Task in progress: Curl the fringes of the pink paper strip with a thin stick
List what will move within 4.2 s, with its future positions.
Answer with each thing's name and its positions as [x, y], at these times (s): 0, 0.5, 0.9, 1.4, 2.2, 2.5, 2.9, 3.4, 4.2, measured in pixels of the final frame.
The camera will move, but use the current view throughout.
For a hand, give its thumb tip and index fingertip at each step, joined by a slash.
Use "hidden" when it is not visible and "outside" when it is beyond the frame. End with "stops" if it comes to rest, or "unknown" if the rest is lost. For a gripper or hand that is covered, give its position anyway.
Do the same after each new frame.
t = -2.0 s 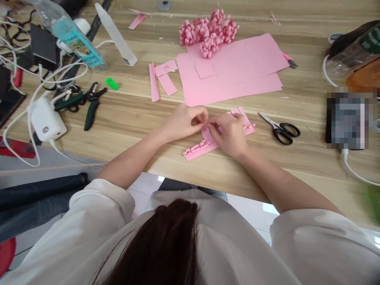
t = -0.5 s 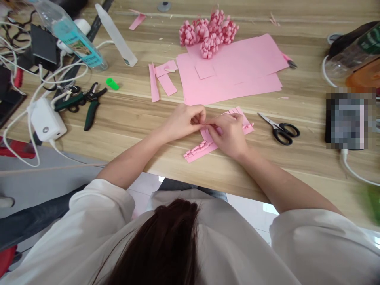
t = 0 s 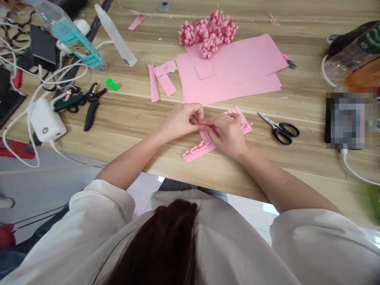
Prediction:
fringed pink paper strip: [215, 135] [214, 135] [214, 135] [211, 133] [211, 132] [213, 131] [211, 131] [211, 128] [212, 127]
left hand: [206, 129]/[200, 124] [204, 131]/[198, 124] [202, 130]/[196, 125] [196, 130]/[193, 125] [199, 131]/[198, 127] [205, 129]/[200, 121] [201, 127]/[198, 124] stops

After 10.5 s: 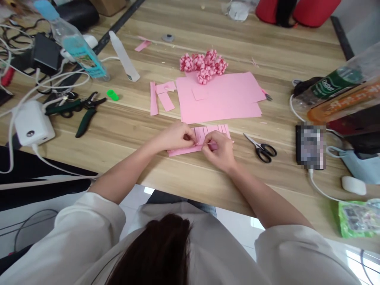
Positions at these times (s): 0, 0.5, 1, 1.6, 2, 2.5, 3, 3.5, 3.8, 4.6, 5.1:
fringed pink paper strip: [199, 140] [198, 139] [197, 141] [205, 144] [206, 146] [206, 145] [205, 147] stops
thin stick: [203, 144] [202, 144] [201, 143] [205, 134] [203, 135] stops
left hand: [190, 143]/[195, 146] [192, 143]/[194, 148] [193, 135]/[191, 130] [199, 135]/[198, 135] [195, 133]/[201, 134] [201, 138]/[202, 140] [200, 136]/[201, 138] [199, 136]/[198, 138] [199, 136]/[197, 137] [196, 138]/[197, 139] [194, 138]/[194, 141]
right hand: [206, 145]/[206, 147] [206, 145]/[205, 147] [205, 146]/[204, 147] [205, 137]/[200, 138] [204, 135]/[199, 136] [204, 138]/[199, 137] [206, 137]/[200, 136] [205, 138]/[200, 138] [205, 137]/[201, 136] [205, 139]/[198, 138] [203, 140]/[198, 139]

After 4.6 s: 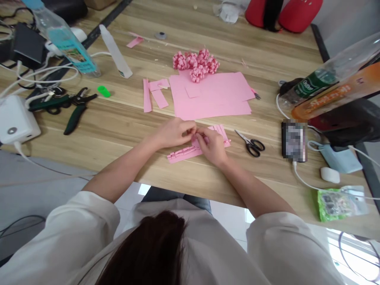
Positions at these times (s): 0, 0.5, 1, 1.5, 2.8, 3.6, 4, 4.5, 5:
left hand: [190, 135]/[190, 136] [187, 135]/[187, 138] [191, 138]/[191, 140] [188, 115]/[188, 114] [191, 134]/[190, 138] [192, 131]/[192, 134] [191, 132]/[192, 134] [191, 133]/[191, 137] [195, 133]/[197, 134]

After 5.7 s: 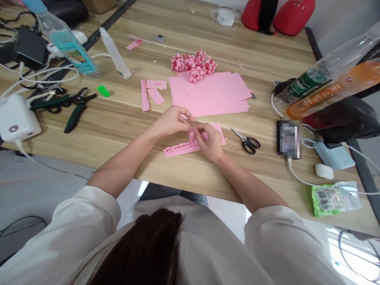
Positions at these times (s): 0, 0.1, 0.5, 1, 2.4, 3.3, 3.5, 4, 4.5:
left hand: [193, 130]/[192, 124] [192, 131]/[192, 125] [190, 129]/[193, 128] [192, 132]/[190, 128] [187, 133]/[184, 127] [187, 132]/[184, 126] [187, 133]/[184, 126] [191, 134]/[187, 124] [189, 135]/[186, 127]

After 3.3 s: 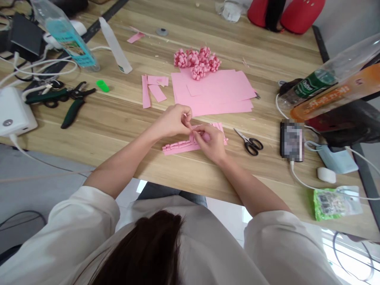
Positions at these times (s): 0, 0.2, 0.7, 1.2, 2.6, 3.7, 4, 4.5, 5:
left hand: [189, 132]/[186, 125] [189, 133]/[186, 124] [192, 133]/[189, 123] [191, 134]/[188, 126] [187, 134]/[189, 127] [189, 137]/[192, 120] [190, 136]/[193, 120] [189, 137]/[192, 124] [189, 138]/[192, 124]

